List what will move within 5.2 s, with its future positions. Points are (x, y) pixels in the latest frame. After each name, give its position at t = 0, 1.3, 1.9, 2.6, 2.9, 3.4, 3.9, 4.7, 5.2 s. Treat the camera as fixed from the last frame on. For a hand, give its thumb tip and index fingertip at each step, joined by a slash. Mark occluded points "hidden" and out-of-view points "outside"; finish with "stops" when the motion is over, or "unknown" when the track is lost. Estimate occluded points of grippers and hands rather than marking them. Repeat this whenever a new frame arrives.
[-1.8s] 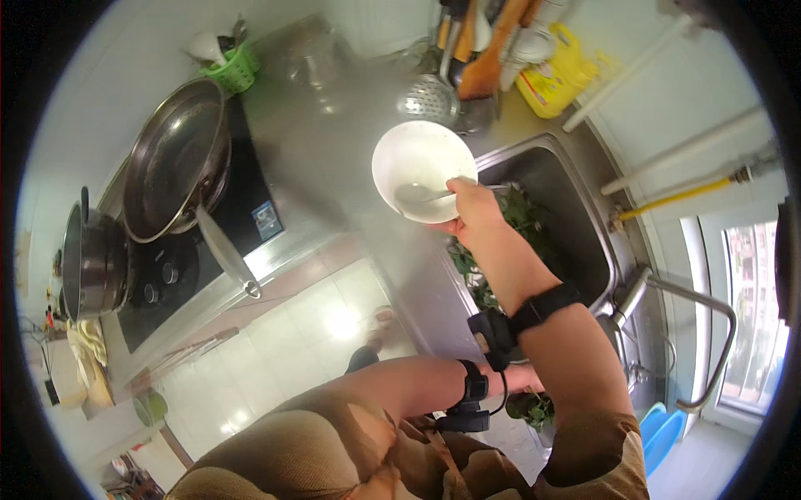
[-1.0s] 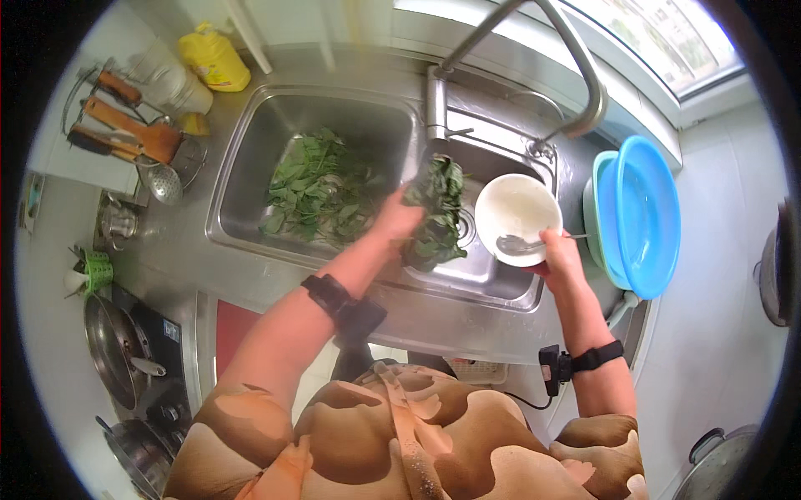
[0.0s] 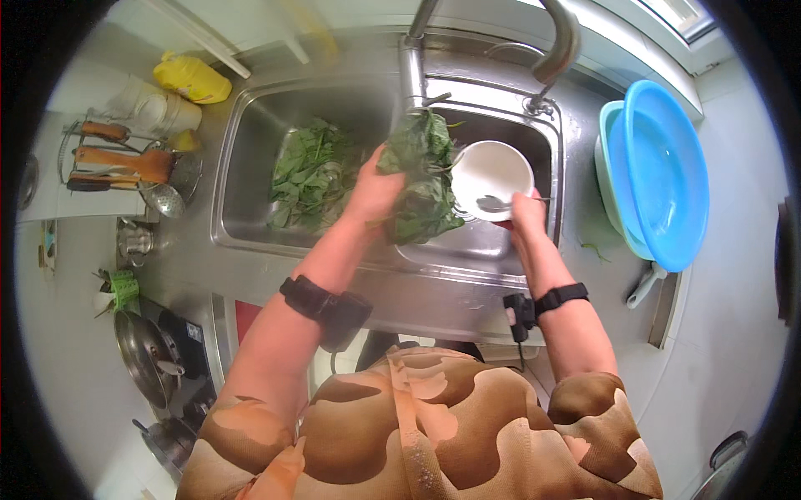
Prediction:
white ceramic bowl: (492, 181) (536, 172) (578, 250) (627, 300) stops
metal spoon: (503, 204) (571, 249) (586, 275) (616, 320) (624, 316) stops
bunch of leafy greens: (422, 177) (422, 197) (440, 192) (450, 179) (454, 186) (471, 186) (470, 177) (435, 176) (437, 178)
left hand: (411, 174)/(410, 147) (421, 188)/(420, 170) (440, 184)/(444, 164) (441, 169)/(447, 144) (446, 177)/(454, 152) (452, 193)/(452, 162) (450, 188)/(445, 148) (422, 170)/(429, 145) (429, 170)/(434, 143)
right hand: (515, 195)/(513, 178) (572, 186)/(566, 150) (603, 268)/(615, 243) (626, 312)/(616, 310) (625, 322)/(608, 318) (659, 275)/(641, 261) (680, 246)/(667, 242) (667, 327)/(668, 322) (634, 318)/(627, 314)

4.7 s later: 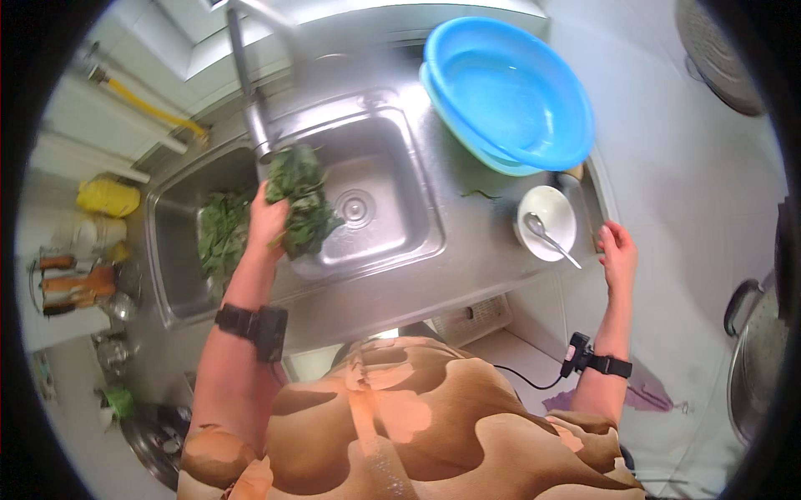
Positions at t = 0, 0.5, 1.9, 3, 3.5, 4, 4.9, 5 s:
white ceramic bowl: (546, 224) (545, 225) (512, 88) (509, 146) (375, 226) (353, 185) hidden hidden
metal spoon: (551, 239) (550, 239) (517, 108) (521, 180) (390, 243) (362, 194) hidden hidden
bunch of leafy greens: (300, 200) (300, 201) (300, 206) (297, 184) (279, 170) (316, 180) (345, 176) (344, 176)
blue plastic basin: (509, 94) (509, 94) (512, 91) (496, 159) (376, 228) (356, 194) (351, 184) (348, 184)
left hand: (287, 200)/(286, 177) (289, 197)/(286, 174) (282, 208)/(275, 176) (284, 184)/(272, 154) (260, 174)/(256, 126) (307, 178)/(296, 150) (326, 186)/(330, 159) (326, 185)/(331, 153)
right hand: (603, 228)/(604, 224) (566, 238)/(559, 237) (585, 135)/(583, 152) (609, 218)/(602, 223) (470, 242)/(467, 239) (431, 203)/(431, 198) (436, 195)/(442, 206) (429, 200)/(435, 210)

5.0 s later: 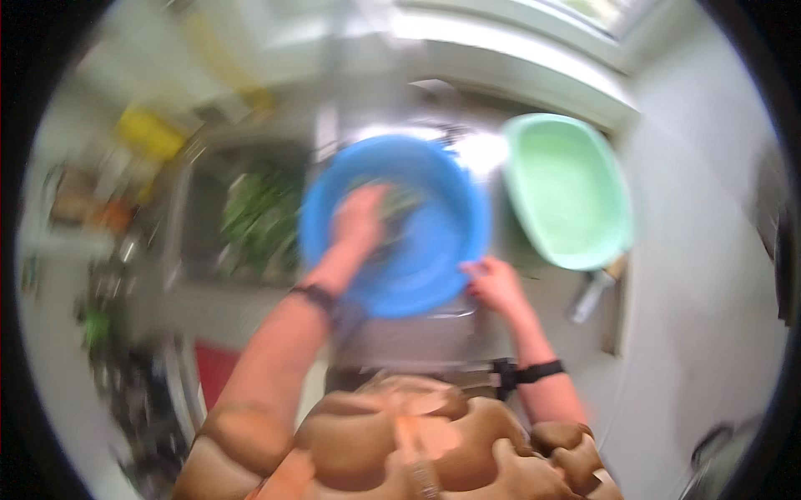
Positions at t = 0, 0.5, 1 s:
bunch of leafy greens: (392, 215) (373, 213) (372, 207)
left hand: (371, 216)/(387, 187) (368, 214)/(365, 166) (383, 147)/(392, 122)
right hand: (465, 265)/(467, 274) (470, 295)/(477, 283) (440, 430)/(455, 414)

